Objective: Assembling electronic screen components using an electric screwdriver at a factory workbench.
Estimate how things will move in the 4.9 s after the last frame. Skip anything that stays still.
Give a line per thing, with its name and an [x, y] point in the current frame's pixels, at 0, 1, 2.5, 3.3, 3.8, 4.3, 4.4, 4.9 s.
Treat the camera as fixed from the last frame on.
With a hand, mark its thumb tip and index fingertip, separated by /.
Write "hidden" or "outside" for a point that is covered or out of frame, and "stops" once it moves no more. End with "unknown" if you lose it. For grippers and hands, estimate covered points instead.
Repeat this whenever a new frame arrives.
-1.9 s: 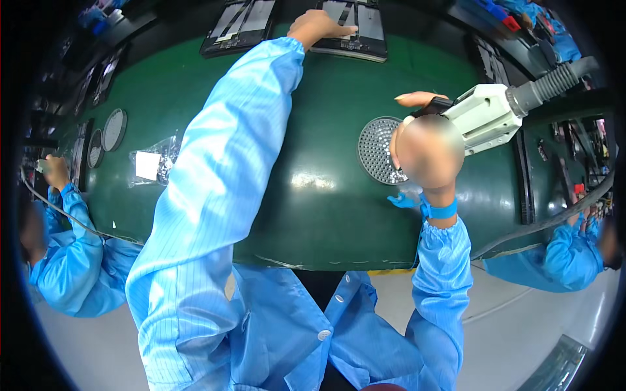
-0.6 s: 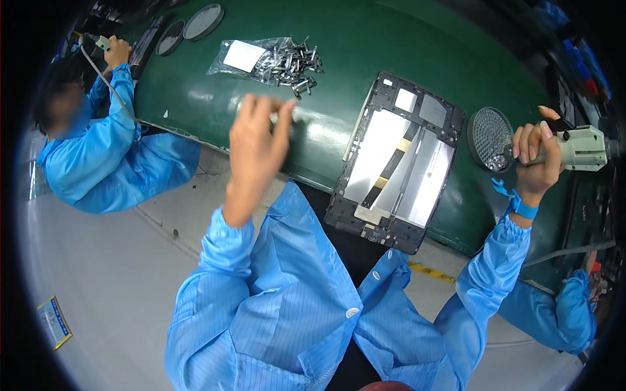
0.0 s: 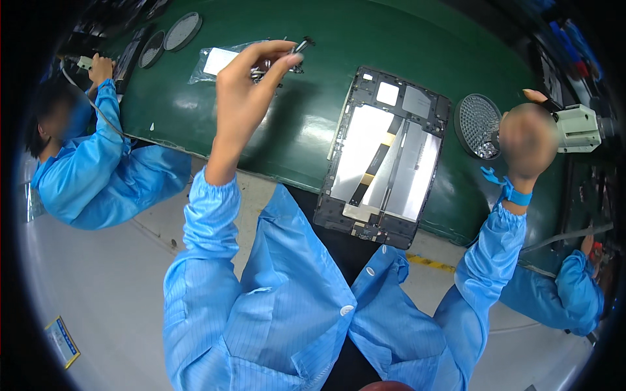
white electric screwdriver: [571, 129] [570, 126] [456, 54] [427, 44] [437, 47] [498, 51] [531, 74] [573, 140]
small black flex component: [303, 45] [365, 70] [381, 102] hidden hidden hidden hidden hidden
left hand: [296, 60]/[292, 51] [360, 73]/[359, 66] [377, 96]/[382, 94] [380, 98]/[378, 98] [379, 99]/[377, 100] [352, 55]/[345, 58] [351, 46]/[345, 38] [306, 58]/[325, 35]
right hand: [534, 112]/[523, 85] [530, 109]/[518, 85] [432, 42]/[398, 33] [372, 23]/[381, 56] [383, 23]/[384, 52] [458, 31]/[421, 20] [498, 46]/[459, 27] [542, 115]/[535, 101]

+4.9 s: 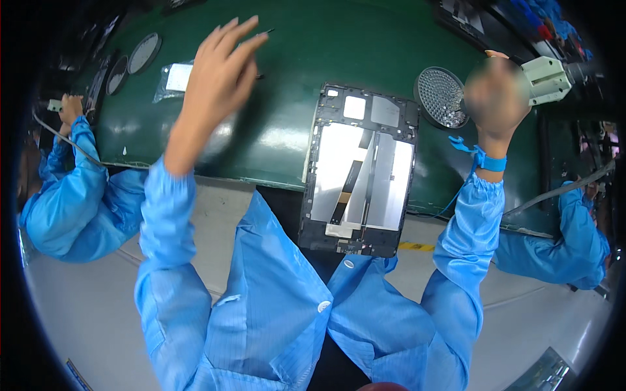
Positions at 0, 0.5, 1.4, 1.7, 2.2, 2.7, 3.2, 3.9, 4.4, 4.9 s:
white electric screwdriver: [538, 82] [543, 82] [550, 122] [534, 108] [540, 109] [540, 109] [538, 103] [523, 87] stops
tablet screen assembly: [361, 171] [347, 123] outside outside hidden hidden hidden hidden hidden hidden
tablet screen assembly: hidden hidden [462, 22] [430, 14] [436, 13] [339, 117] [341, 132] stops
small black flex component: [268, 31] [268, 31] [268, 31] [268, 31] [268, 31] [268, 31] [268, 31] [268, 31] [268, 31] [267, 6]
left hand: [250, 57]/[264, 32] [333, 208]/[331, 153] outside outside outside [320, 108]/[305, 103] [256, 34]/[259, 22] [236, 19]/[239, 7] stops
right hand: [498, 63]/[488, 51] [504, 67]/[494, 53] [526, 101]/[522, 92] [498, 87]/[495, 78] [500, 88]/[498, 79] [509, 92]/[500, 76] [505, 88]/[494, 69] [487, 79]/[474, 59] [488, 78]/[473, 58] [484, 73]/[468, 67]

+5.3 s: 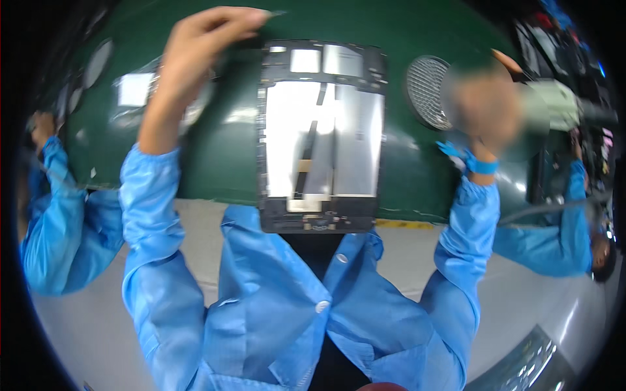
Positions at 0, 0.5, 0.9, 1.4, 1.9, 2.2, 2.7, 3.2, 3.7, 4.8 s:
white electric screwdriver: [543, 105] [557, 119] [550, 95] [455, 9] [429, 3] [415, 5] [370, 7] outside outside [574, 141]
tablet screen assembly: [321, 137] [321, 137] [321, 137] [321, 137] [321, 137] [321, 137] [321, 137] [321, 137] [321, 137] outside
small black flex component: [276, 14] [281, 39] [285, 45] [330, 82] [330, 81] hidden hidden hidden hidden hidden
left hand: [252, 26]/[259, 14] [268, 42]/[272, 33] [272, 49]/[276, 43] [314, 82]/[322, 80] [313, 80]/[321, 80] [305, 84]/[314, 78] [307, 82]/[315, 83] [310, 80]/[313, 85] [286, 92]/[272, 77] outside
right hand: [506, 79]/[485, 50] [519, 93]/[504, 56] [510, 69]/[484, 39] [374, 8]/[325, 2] [367, 2]/[318, 5] [358, 3]/[312, 7] [316, 0]/[283, 7] outside/[312, 20] outside/[319, 15] [552, 111]/[549, 98]

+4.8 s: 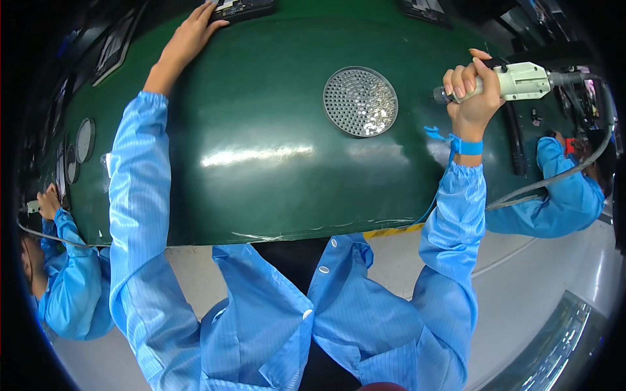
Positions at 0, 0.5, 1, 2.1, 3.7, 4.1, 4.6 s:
white electric screwdriver: [516, 82] [466, 57] [454, 61] [447, 55] [437, 61] [464, 62] [485, 60]
tablet screen assembly: [240, 8] [150, 29] stops
tablet screen assembly: [425, 10] [425, 10] [425, 10] [425, 10] outside [247, 49] [245, 186]
left hand: [229, 23]/[218, 3] [265, 108]/[263, 102] [264, 109]/[256, 114] [264, 111]/[257, 114] outside [230, 53]/[220, 50] [198, 181]/[190, 173]
right hand: [480, 62]/[470, 50] [407, 52]/[392, 48] [407, 56]/[383, 50] [392, 51]/[380, 52] [377, 62]/[377, 44] [409, 55]/[402, 37] [428, 53]/[412, 30]

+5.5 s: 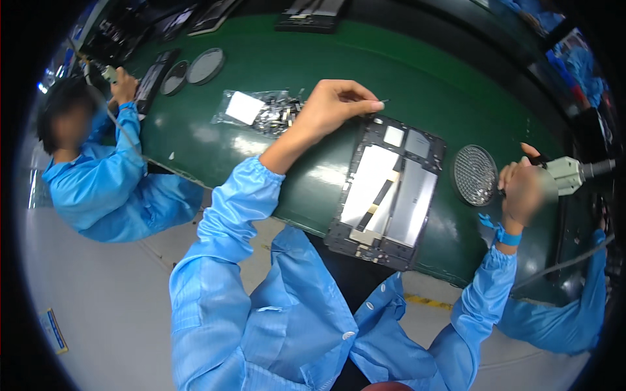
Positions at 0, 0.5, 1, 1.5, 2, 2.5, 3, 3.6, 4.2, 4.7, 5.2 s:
white electric screwdriver: [560, 177] [560, 181] [556, 180] [557, 182] [547, 161] [459, 81] [453, 90] [452, 90] [439, 82] [440, 88] [450, 91]
small black flex component: [383, 102] [387, 117] [389, 118] [387, 117] [382, 124] [387, 134] [396, 137] hidden hidden hidden hidden
left hand: [379, 107]/[377, 105] [383, 113]/[377, 108] [384, 117]/[382, 111] [384, 116]/[381, 112] [379, 123]/[378, 120] [381, 136]/[384, 133] [390, 137]/[393, 134] [390, 135]/[393, 133] [386, 133]/[388, 133] [388, 134]/[385, 135] [387, 138]/[389, 136]
right hand: [527, 162]/[524, 143] [530, 166]/[525, 146] [529, 166]/[525, 148] [530, 166]/[526, 148] [519, 147]/[512, 130] [417, 82]/[403, 81] [416, 87]/[400, 83] [422, 86]/[402, 86] [406, 80]/[390, 84] [399, 77]/[397, 89] [413, 85]/[402, 99]

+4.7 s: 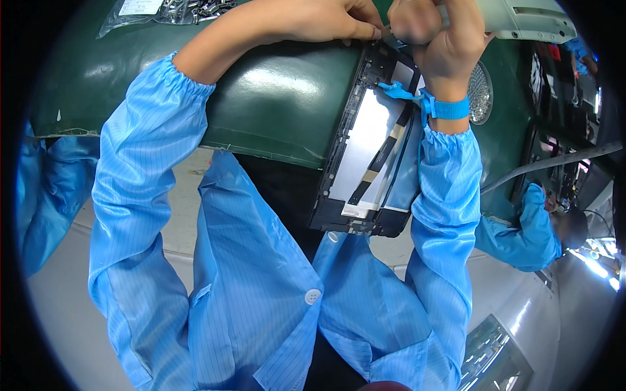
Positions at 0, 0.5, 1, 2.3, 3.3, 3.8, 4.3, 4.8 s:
white electric screwdriver: [516, 17] [513, 21] [540, 69] [553, 121] [548, 111] stops
tablet screen assembly: [374, 142] [374, 142] [382, 164] outside hidden hidden hidden hidden
left hand: [385, 34]/[372, 33] [374, 38]/[373, 35] [351, 238]/[367, 185] outside [388, 40]/[393, 34] stops
right hand: outside outside [493, 21]/[476, 5] [528, 88]/[524, 80] [522, 83]/[512, 70] [522, 82]/[511, 75] [523, 81]/[514, 68] [520, 76]/[511, 76]

